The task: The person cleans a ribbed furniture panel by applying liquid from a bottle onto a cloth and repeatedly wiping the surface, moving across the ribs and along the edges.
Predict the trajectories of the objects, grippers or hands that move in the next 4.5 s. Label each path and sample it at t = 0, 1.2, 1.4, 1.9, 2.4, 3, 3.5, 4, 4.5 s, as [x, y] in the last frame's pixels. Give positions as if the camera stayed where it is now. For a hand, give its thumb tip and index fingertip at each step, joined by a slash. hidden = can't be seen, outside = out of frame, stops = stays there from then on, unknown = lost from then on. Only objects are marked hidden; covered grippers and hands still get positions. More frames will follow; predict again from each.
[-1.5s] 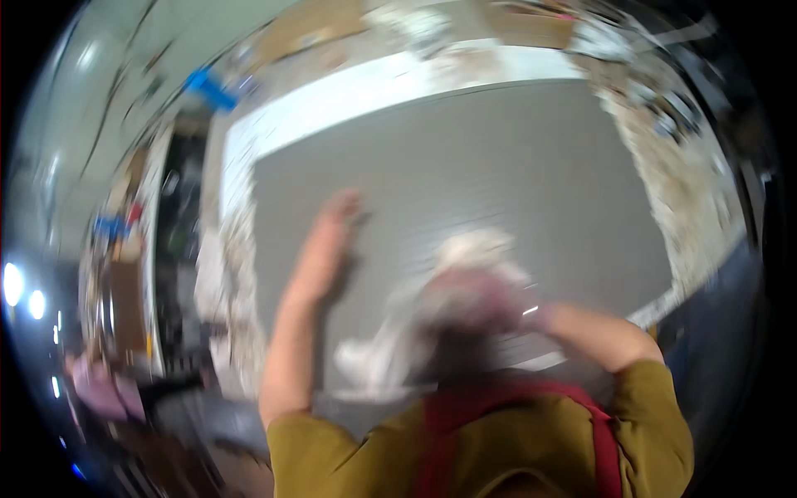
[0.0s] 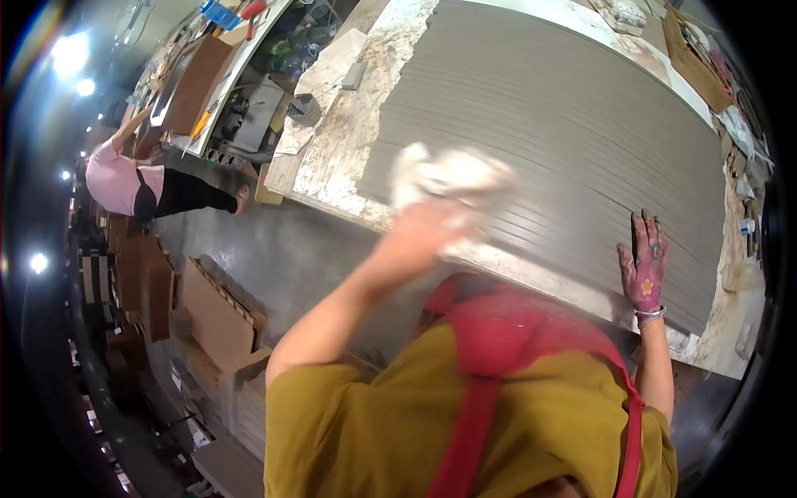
white stained wiping cloth: [448, 178] [704, 349] [714, 357] [724, 351] [726, 376] [721, 365] [724, 340] [702, 342] hidden
translucent plastic bottle with white cap: [743, 276] [743, 276] [743, 276] [743, 276] [743, 276] [743, 276] [743, 276] [743, 276] [757, 299]
left hand: [448, 240]/[469, 222] [704, 337]/[703, 327] [714, 321]/[707, 319] [738, 304]/[736, 277] [736, 321]/[742, 291] unknown
right hand: [625, 246]/[639, 216] [711, 370]/[714, 351] [729, 390]/[730, 375] unknown

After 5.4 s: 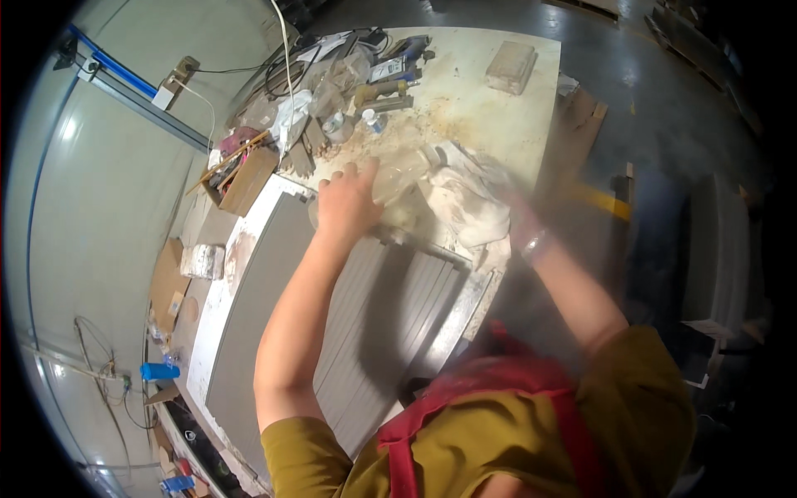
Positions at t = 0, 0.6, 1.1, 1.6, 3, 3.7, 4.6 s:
white stained wiping cloth: [468, 197] [474, 224] [472, 222] [470, 224] [523, 195] [485, 204] [417, 231]
translucent plastic bottle with white cap: [380, 187] [402, 211] [388, 204] [373, 196] [371, 162] [385, 146] [385, 146]
left hand: [376, 204]/[374, 165] [401, 207]/[416, 194] [390, 199]/[404, 187] [371, 191]/[387, 177] [374, 178]/[339, 162] [384, 420]/[346, 391] [382, 418]/[348, 389]
right hand: [492, 185]/[474, 182] [492, 207]/[477, 205] [494, 210]/[478, 206] [498, 210]/[482, 205] [567, 189]/[546, 184] [470, 196]/[456, 186] [414, 261]/[413, 247]

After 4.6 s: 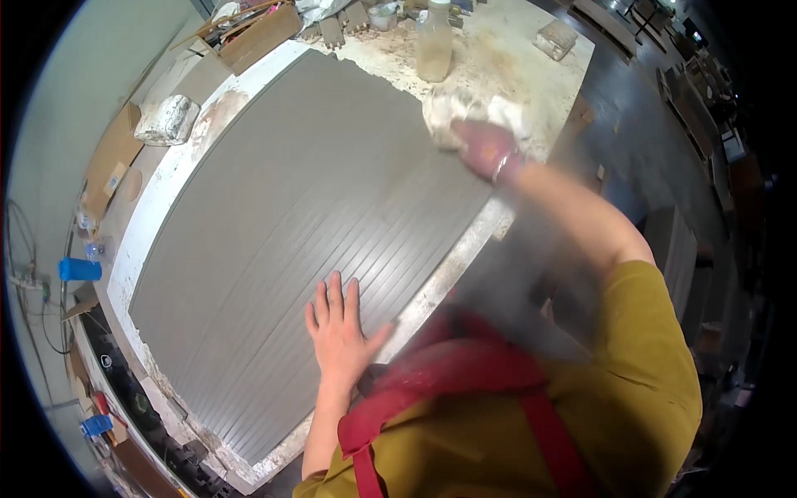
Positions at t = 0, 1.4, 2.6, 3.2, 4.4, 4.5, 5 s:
white stained wiping cloth: [471, 118] [469, 99] [392, 236] [321, 299] [233, 426] [236, 429] [230, 436]
right hand: [459, 146]/[458, 134] [446, 135]/[446, 123] [407, 281]/[385, 268] [358, 346]/[338, 338] [278, 451]/[268, 451] [279, 447]/[267, 450] [272, 454]/[263, 456]

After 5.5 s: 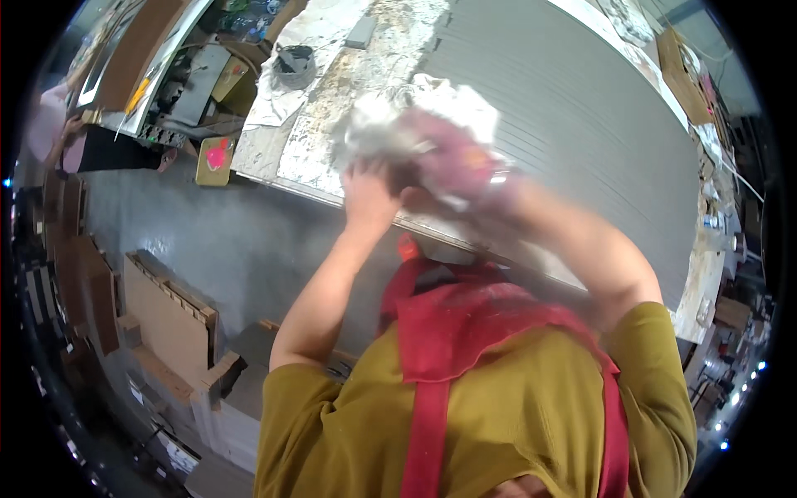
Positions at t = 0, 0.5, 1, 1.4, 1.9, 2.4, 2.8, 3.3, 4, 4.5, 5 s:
white stained wiping cloth: [423, 122] [532, 178] [544, 173] [467, 147] [517, 140] [486, 132] [628, 200] [445, 112] [472, 116] [483, 106] [468, 70]
left hand: [410, 184]/[392, 151] [416, 196]/[402, 147] [414, 195]/[401, 147] [398, 192]/[395, 156] [412, 194]/[392, 134] [406, 204]/[405, 151] [390, 195]/[379, 145] [409, 206]/[406, 166] [422, 201]/[404, 148] [422, 201]/[402, 139] [419, 202]/[405, 132]
right hand: [423, 161]/[413, 141] [519, 248]/[509, 216] [517, 238]/[512, 209] [474, 220]/[446, 190] [560, 140]/[544, 134] [438, 195]/[437, 153] [600, 231]/[611, 208] [416, 176]/[411, 148] [469, 177]/[455, 144] [494, 155]/[488, 126] [433, 112]/[424, 91]

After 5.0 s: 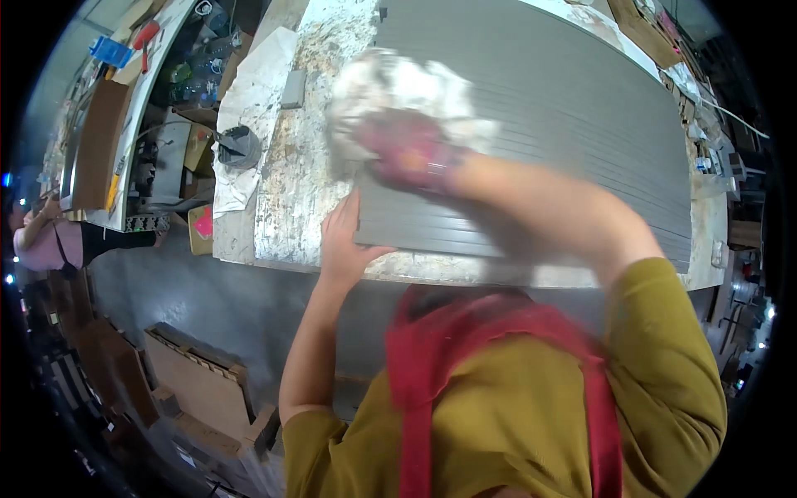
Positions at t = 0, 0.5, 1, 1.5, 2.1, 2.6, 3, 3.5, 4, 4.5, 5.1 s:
white stained wiping cloth: [405, 102] [655, 189] [397, 99] [396, 101] [596, 145] [521, 89] [395, 49] [477, 45] [541, 73] [528, 49] [425, 23]
left hand: [393, 247]/[360, 184] [296, 125]/[324, 104] [283, 120]/[333, 112] [321, 105]/[355, 94] [339, 56]/[359, 49] [321, 44]/[350, 42] [326, 43]/[366, 34] [342, 46]/[363, 40] [334, 48]/[358, 44] [322, 18]/[342, 18] outside/[369, 10]
right hand: [381, 158]/[367, 138] [640, 203]/[643, 182] [360, 165]/[354, 143] [355, 168]/[361, 154] [562, 193]/[558, 161] [505, 141]/[494, 113] [378, 103]/[376, 82] [453, 87]/[449, 64] [516, 116]/[510, 88] [505, 79]/[504, 65] [396, 49]/[395, 46]

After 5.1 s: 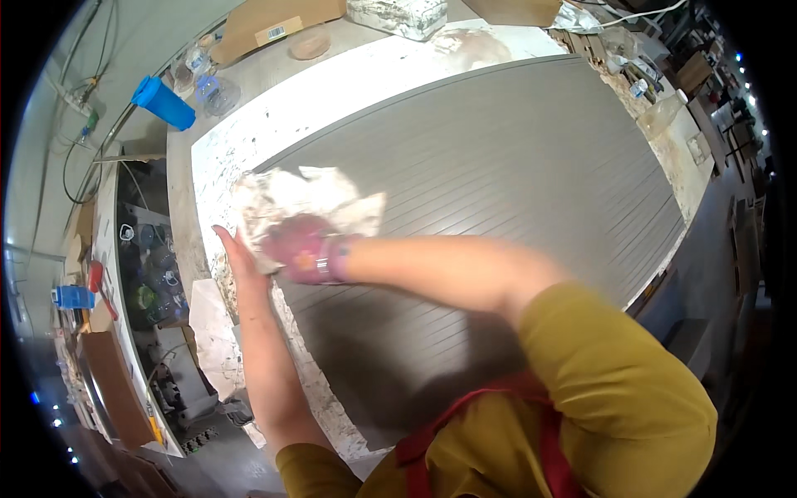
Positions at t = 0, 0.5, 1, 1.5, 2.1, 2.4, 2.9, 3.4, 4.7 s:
white stained wiping cloth: [305, 205] [413, 140] [329, 170] [436, 113] [500, 82] [386, 132] [328, 159] [413, 101] [542, 86]
left hand: [215, 228]/[252, 206] [223, 183]/[252, 163] [226, 192]/[246, 171] [229, 194]/[248, 169] [221, 199]/[242, 173] [225, 198]/[244, 175] [227, 192]/[247, 175] [231, 197]/[247, 171] [224, 194]/[241, 175]
right hand: [297, 259]/[294, 250] [401, 184]/[388, 164] [320, 223]/[308, 215] [416, 158]/[402, 142] [482, 119]/[473, 103] [374, 174]/[360, 159] [315, 211]/[302, 202] [393, 132]/[386, 118] [512, 88]/[516, 80]

